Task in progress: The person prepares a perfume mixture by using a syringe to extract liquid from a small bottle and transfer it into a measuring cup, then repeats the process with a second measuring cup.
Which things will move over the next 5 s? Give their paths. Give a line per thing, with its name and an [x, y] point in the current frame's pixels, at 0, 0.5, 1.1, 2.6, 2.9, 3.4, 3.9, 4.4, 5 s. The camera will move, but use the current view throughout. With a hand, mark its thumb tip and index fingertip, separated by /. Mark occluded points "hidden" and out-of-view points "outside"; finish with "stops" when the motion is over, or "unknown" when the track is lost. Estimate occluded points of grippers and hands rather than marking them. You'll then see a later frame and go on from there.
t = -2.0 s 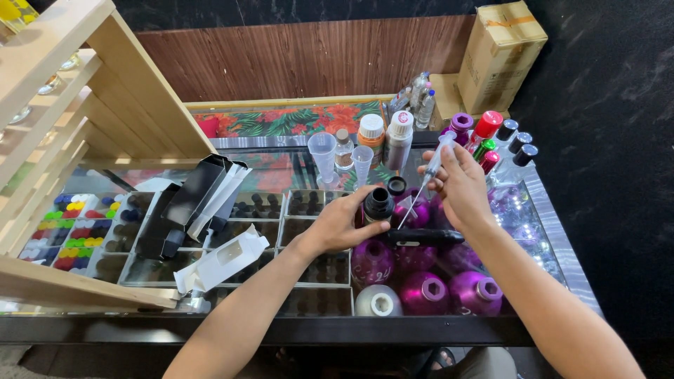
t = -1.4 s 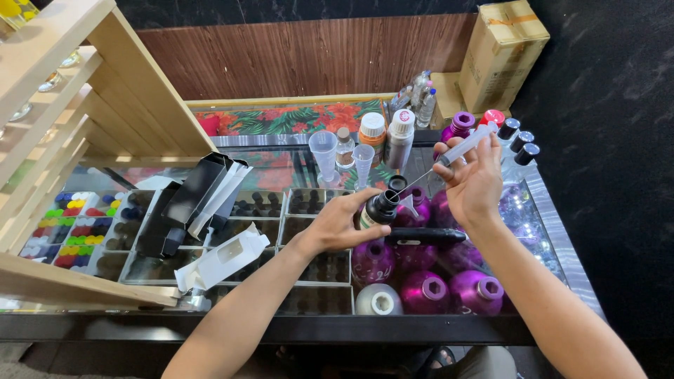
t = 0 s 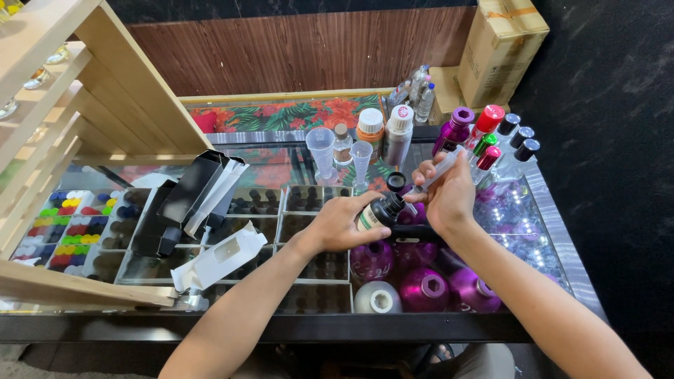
clear syringe with needle: [437, 169] [441, 170] [443, 171] [445, 171] [429, 165] [460, 150] stops
left hand: [389, 234]/[387, 202] [388, 236]/[387, 202] [386, 236]/[386, 203] [386, 234]/[386, 201] [386, 233]/[385, 200] [385, 231]/[382, 194] [392, 229]/[385, 189] [357, 182]/[357, 180] [367, 192]/[356, 149]
right hand: [467, 150]/[438, 156] [470, 149]/[438, 160] [479, 147]/[440, 163] [491, 149]/[442, 166] [445, 157]/[430, 149] [484, 138]/[473, 131] [474, 142]/[469, 132] stops

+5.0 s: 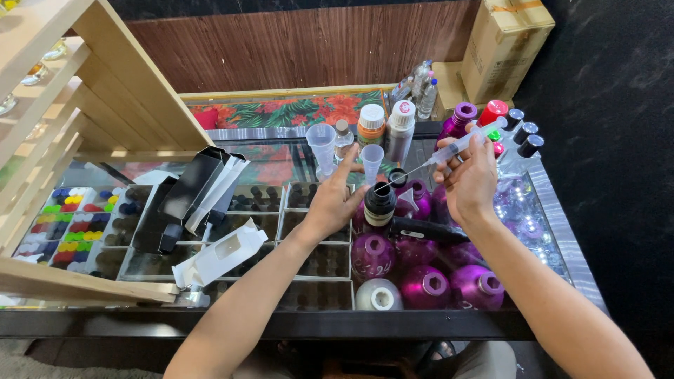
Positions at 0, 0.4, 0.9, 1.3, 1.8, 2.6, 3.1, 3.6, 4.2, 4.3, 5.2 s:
clear syringe with needle: [457, 147] [456, 147] [451, 145] [441, 147] [439, 149] [438, 150] [444, 147] stops
small clear measuring cup: [371, 164] [370, 170] [351, 185] [348, 189] [347, 199] [348, 198] [348, 189] [350, 185] stops
left hand: [367, 189]/[356, 145] [368, 180]/[368, 152] [346, 176]/[362, 170] [343, 169]/[366, 170] [346, 171]/[365, 176] [345, 171]/[365, 176] [341, 170]/[361, 169] [339, 172]/[359, 165] [339, 174]/[360, 162] [336, 174]/[360, 162] [336, 174]/[362, 169]
right hand: [480, 137]/[471, 129] [489, 137]/[473, 129] [483, 137]/[470, 129] [463, 139]/[475, 127] [465, 139]/[491, 119] [464, 141]/[486, 124] [471, 138]/[490, 124] [474, 139]/[490, 125] stops

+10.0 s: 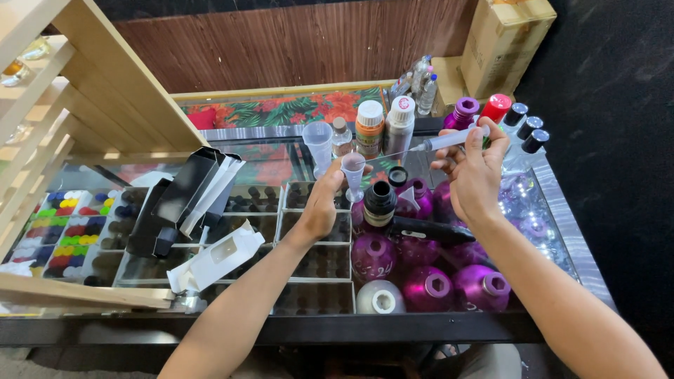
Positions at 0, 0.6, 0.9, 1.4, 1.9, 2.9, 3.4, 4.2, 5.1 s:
clear syringe with needle: [452, 139] [461, 133] [460, 135] [462, 135] [462, 135] [446, 151] [435, 158] [438, 159] [443, 163]
small clear measuring cup: [354, 174] [355, 169] [357, 163] [356, 156] stops
left hand: [338, 172]/[363, 158] [356, 196]/[348, 193] [355, 190]/[351, 189] [360, 183]/[348, 205] [386, 222]/[380, 190] [392, 231]/[389, 198] stops
right hand: [480, 132]/[484, 121] [495, 123]/[499, 111] [492, 123]/[490, 111] [495, 122]/[497, 107] [497, 119]/[500, 100] [476, 134]/[461, 118] [463, 138]/[438, 132] [467, 136]/[433, 145] [487, 131]/[440, 153]

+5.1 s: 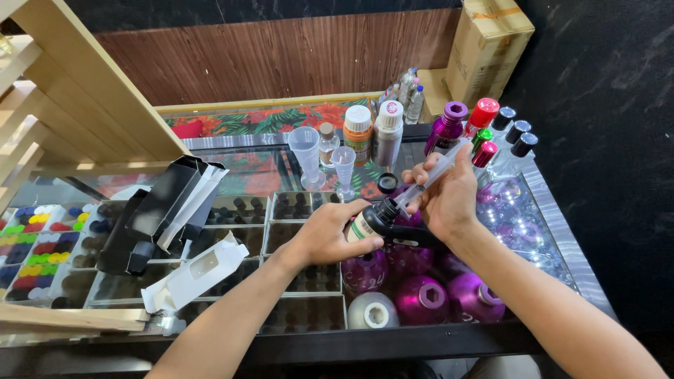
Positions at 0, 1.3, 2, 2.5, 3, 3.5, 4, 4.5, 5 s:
clear syringe with needle: [431, 176] [455, 154] [458, 152] [458, 150] [453, 145] [444, 145] [436, 147] [434, 151] [432, 153]
small clear measuring cup: [344, 168] [344, 168] [344, 168] [344, 168] [345, 176] [345, 187] [337, 201] stops
left hand: [382, 246]/[377, 217] [375, 238]/[373, 202] [384, 229]/[374, 188] [347, 200]/[335, 180] [355, 196]/[341, 177] [343, 181]/[348, 162] [331, 180]/[350, 179] stops
right hand: [473, 144]/[428, 166] [481, 138]/[471, 130] [487, 139]/[478, 131] [487, 140]/[477, 129] [484, 139]/[477, 129] [473, 140]/[469, 132] [459, 141]/[468, 128] [455, 141]/[488, 122] [455, 141]/[483, 125]

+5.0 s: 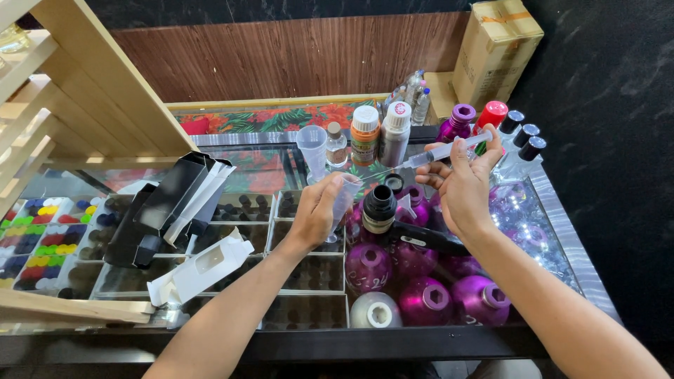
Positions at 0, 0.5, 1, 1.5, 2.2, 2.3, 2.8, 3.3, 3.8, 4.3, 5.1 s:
clear syringe with needle: [438, 154] [437, 154] [438, 154] [439, 154] [445, 151] [446, 150] [448, 149] stops
small clear measuring cup: [341, 203] [340, 203] [340, 204] [340, 202] [341, 194] [342, 191] [348, 185] stops
left hand: [338, 176]/[359, 179] [338, 178]/[359, 182] [333, 177]/[358, 186] [334, 177]/[358, 185] [331, 174]/[352, 171] [333, 174]/[352, 169] [335, 175]/[354, 163] stops
right hand: [462, 142]/[490, 127] [463, 144]/[487, 129] [465, 143]/[488, 130] [467, 144]/[488, 130] [475, 142]/[493, 131] [476, 141]/[494, 131] [479, 141]/[496, 131] [481, 141]/[498, 131] stops

